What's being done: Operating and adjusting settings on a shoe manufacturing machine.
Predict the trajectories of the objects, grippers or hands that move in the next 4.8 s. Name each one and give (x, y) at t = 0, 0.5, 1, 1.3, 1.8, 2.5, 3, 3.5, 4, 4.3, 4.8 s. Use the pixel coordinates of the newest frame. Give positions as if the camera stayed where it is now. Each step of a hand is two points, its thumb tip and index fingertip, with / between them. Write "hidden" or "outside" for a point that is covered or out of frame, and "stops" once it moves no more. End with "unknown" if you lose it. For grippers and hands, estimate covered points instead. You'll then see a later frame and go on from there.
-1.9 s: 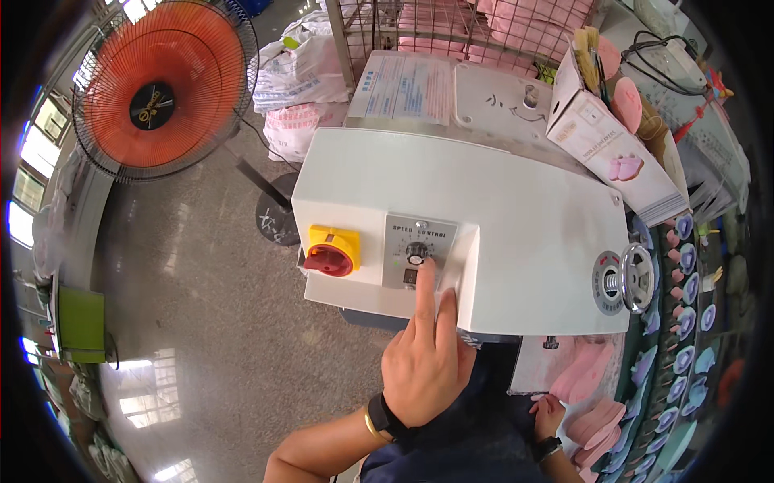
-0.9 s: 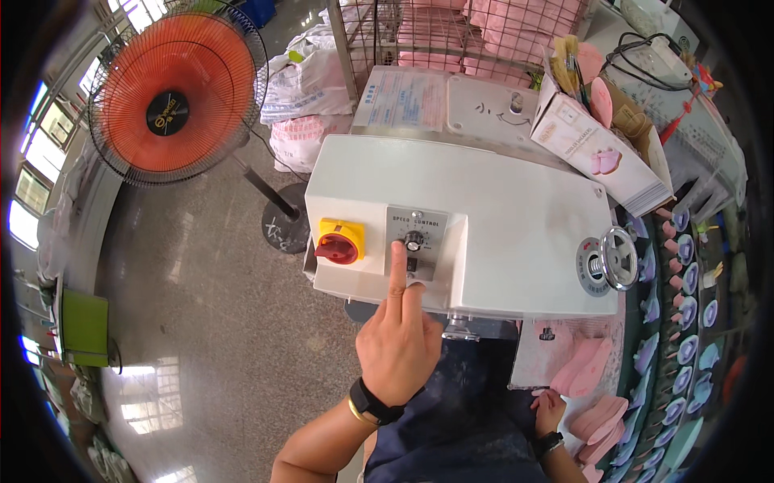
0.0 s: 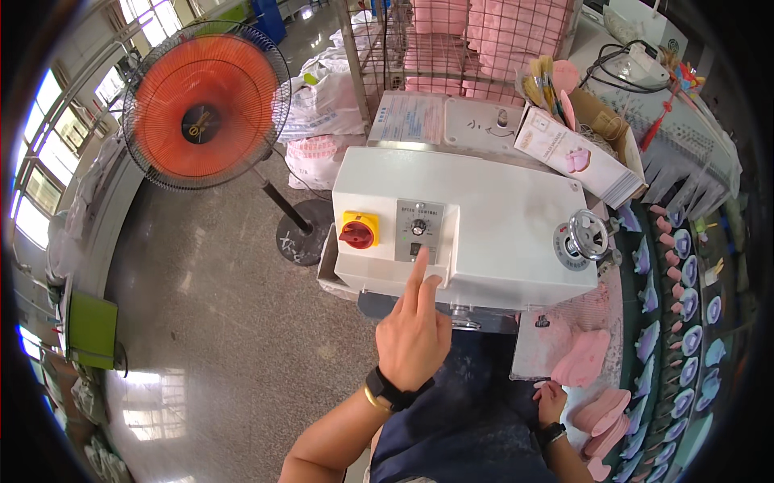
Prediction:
left hand: (434, 313)/(433, 282) (404, 310)/(400, 261) (412, 308)/(411, 279) (422, 306)/(423, 282) (408, 307)/(407, 276) (423, 309)/(429, 276) (364, 299)/(366, 262) (427, 322)/(434, 294) (360, 345)/(360, 309) (426, 324)/(437, 290) (347, 315)/(335, 279)

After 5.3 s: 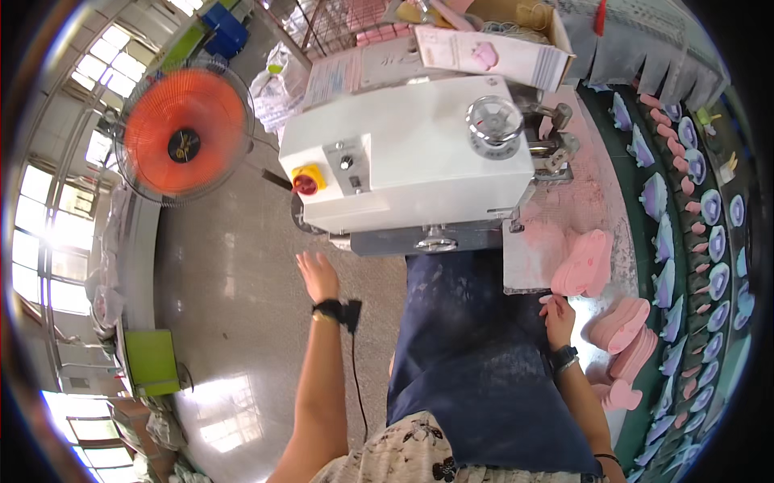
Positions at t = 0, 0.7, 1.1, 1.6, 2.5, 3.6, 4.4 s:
left hand: (328, 248)/(312, 241) (390, 188)/(430, 196) (367, 185)/(395, 187) (400, 199)/(420, 211) (317, 198)/(345, 196) (332, 199)/(370, 189) (292, 219)/(332, 203)
right hand: (551, 301)/(543, 303) (541, 284)/(537, 288) (540, 282)/(538, 284) (540, 282)/(539, 286) (539, 283)/(533, 283) (540, 277)/(533, 277) (554, 285)/(545, 290)

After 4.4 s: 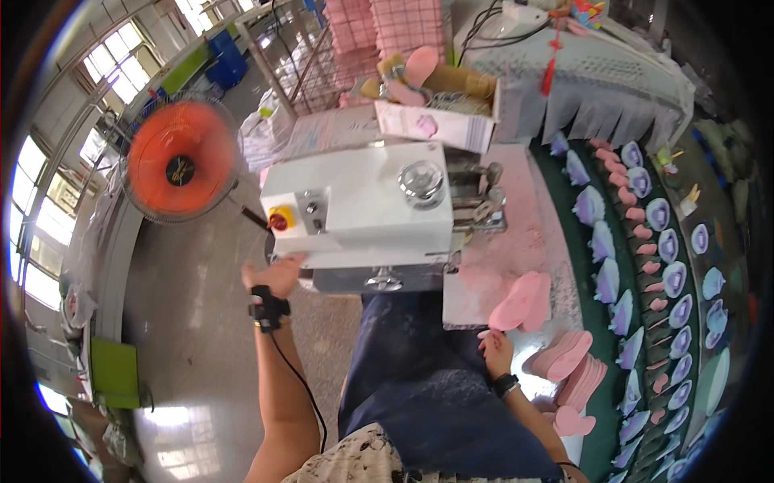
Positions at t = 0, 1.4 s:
left hand: (253, 260)/(289, 251) (312, 249)/(368, 260)

